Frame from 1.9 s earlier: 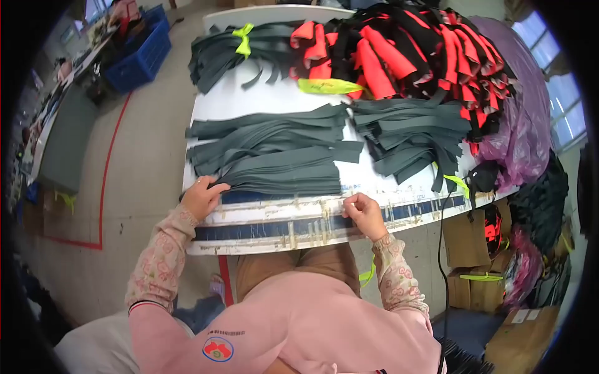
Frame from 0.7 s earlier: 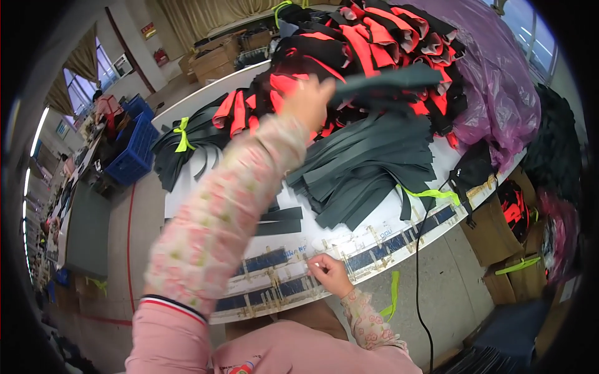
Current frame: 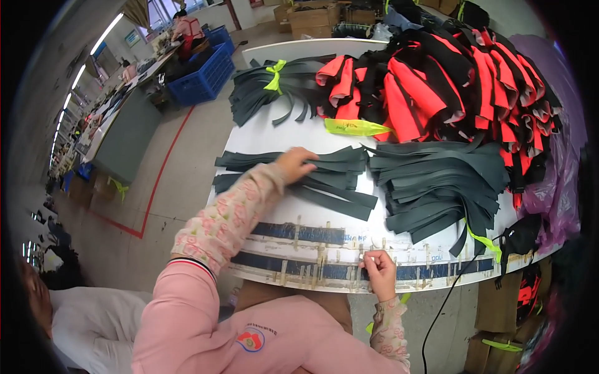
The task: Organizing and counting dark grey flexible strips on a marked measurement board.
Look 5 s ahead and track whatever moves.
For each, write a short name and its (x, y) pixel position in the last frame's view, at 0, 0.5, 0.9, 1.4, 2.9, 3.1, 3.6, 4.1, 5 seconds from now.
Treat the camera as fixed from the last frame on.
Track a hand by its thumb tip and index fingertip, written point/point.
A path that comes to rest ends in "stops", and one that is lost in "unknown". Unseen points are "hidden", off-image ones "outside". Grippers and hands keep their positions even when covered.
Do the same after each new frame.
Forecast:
bundle of dark grey strips: hidden (307, 163) (300, 168) (302, 160) (274, 238) (273, 241) (281, 241) (283, 241) (287, 241)
small white chalk piece: (365, 258) (412, 231) hidden hidden hidden hidden hidden hidden hidden
left hand: (313, 170)/(317, 160) (287, 182)/(288, 153) (286, 182)/(294, 160) (288, 166)/(296, 153) (229, 245)/(228, 231) (227, 249)/(226, 233) (228, 251)/(230, 233) (226, 245)/(223, 227) (223, 243)/(222, 232)
right hand: (367, 259)/(367, 256) (408, 233)/(413, 227) (315, 175)/(310, 150) (311, 160)/(316, 154) (336, 261)/(333, 241) (334, 266)/(335, 244) (336, 269)/(347, 242) (346, 265)/(355, 246) (370, 264)/(365, 255)

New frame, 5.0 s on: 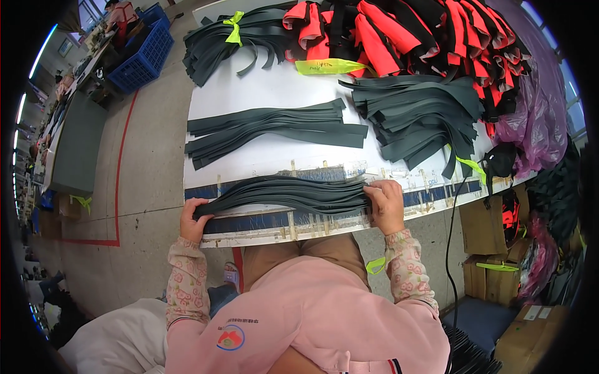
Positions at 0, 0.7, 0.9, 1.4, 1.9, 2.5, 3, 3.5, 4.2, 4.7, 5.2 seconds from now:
bundle of dark grey strips: (284, 193) (287, 194) (287, 194) (284, 194) (273, 189) (268, 190) (275, 182) (273, 176) (282, 181) (265, 173) (168, 180)
left hand: (210, 216)/(206, 204) (209, 215)/(206, 203) (208, 215)/(205, 205) (207, 212)/(203, 204) (208, 214)/(203, 201) (213, 214)/(206, 194) (222, 204)/(214, 187) (223, 200)/(217, 179) (225, 202)/(226, 185) (214, 202)/(202, 179) (115, 195)/(153, 93)
right hand: (374, 197)/(368, 188) (376, 203)/(367, 198) (375, 203)/(366, 194) (409, 200)/(408, 194) (315, 200)/(312, 170) (348, 201)/(352, 176) (360, 193)/(361, 176) (356, 188)/(357, 168) (364, 193)/(362, 172) (241, 191)/(231, 168) (185, 165)/(166, 150)

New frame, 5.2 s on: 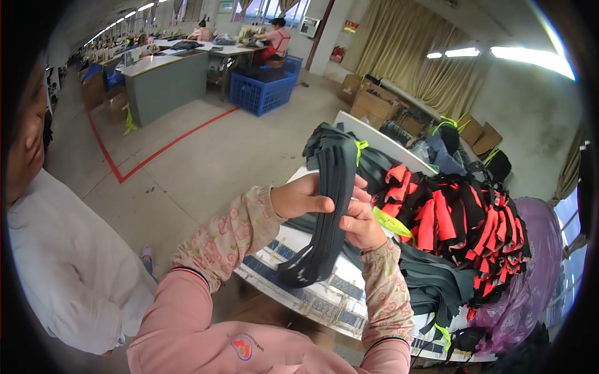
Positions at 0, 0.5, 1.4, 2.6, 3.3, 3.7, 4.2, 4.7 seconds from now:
bundle of dark grey strips: (329, 224) (342, 228) (342, 245) (340, 259) (339, 262) stops
left hand: (333, 209)/(363, 183) (368, 224)/(379, 203) (366, 239)/(381, 222) (365, 260)/(380, 242) stops
right hand: (340, 226)/(324, 205) (404, 191)/(415, 151) (379, 216)/(386, 191) (388, 234)/(403, 220) (394, 240)/(408, 221) (394, 234)/(400, 205) (389, 241)/(397, 207) (381, 245)/(390, 217)

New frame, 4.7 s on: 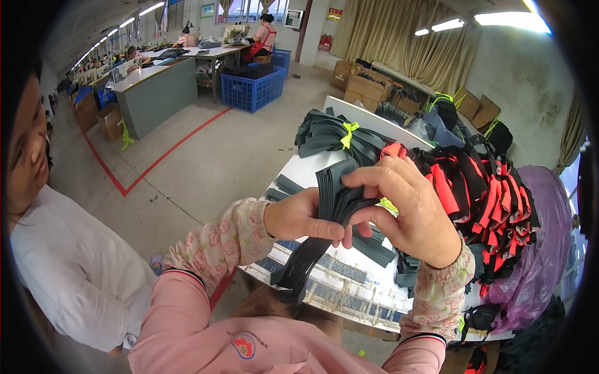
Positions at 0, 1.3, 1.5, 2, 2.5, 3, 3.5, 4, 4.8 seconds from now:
bundle of dark grey strips: (314, 246) (314, 255) (315, 257) (322, 257) (325, 255) (315, 257) (296, 257) (284, 218) (297, 266)
left hand: (343, 235)/(364, 220) (346, 260)/(365, 240) (347, 264)/(364, 243) (359, 260)/(381, 222) (363, 257)/(380, 228) (357, 265)/(372, 238) (374, 249)/(376, 217) (269, 179)/(276, 162) (241, 251)/(247, 241)
right hand: (359, 221)/(362, 189) (363, 235)/(354, 192) (366, 237)/(358, 189) (366, 256)/(339, 186) (372, 256)/(349, 177) (365, 253)/(339, 191) (372, 236)/(365, 146) (316, 281)/(323, 261) (351, 299)/(356, 285)

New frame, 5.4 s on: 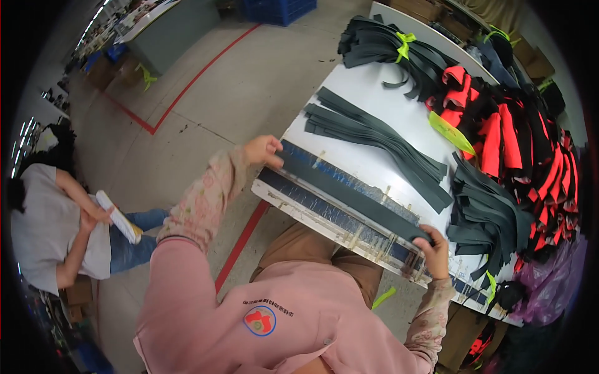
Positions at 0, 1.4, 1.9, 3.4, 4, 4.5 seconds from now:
bundle of dark grey strips: (351, 197) (350, 179) (350, 179) (354, 182) (354, 183) (348, 179)
small white chalk piece: hidden hidden hidden hidden (446, 250) (379, 188)
left hand: (281, 164)/(282, 155) (291, 135)/(283, 136) (293, 129)/(290, 144) (305, 165)/(310, 165) stops
right hand: (416, 241)/(421, 231) (431, 215)/(431, 210) unknown

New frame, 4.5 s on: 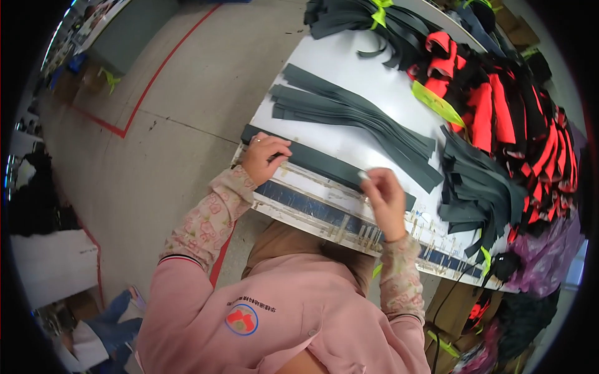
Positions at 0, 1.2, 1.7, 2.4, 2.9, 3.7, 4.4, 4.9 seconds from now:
small white chalk piece: (363, 175) (317, 162) (376, 191) (379, 189) (338, 154) (301, 162) (379, 190) (375, 191)
right hand: (366, 184)/(368, 178) (321, 161)/(322, 161) (380, 191)/(380, 191) (383, 190)/(382, 193) (341, 157)/(341, 142) (306, 159)/(306, 159) (384, 192)/(383, 192) (380, 193)/(381, 193)

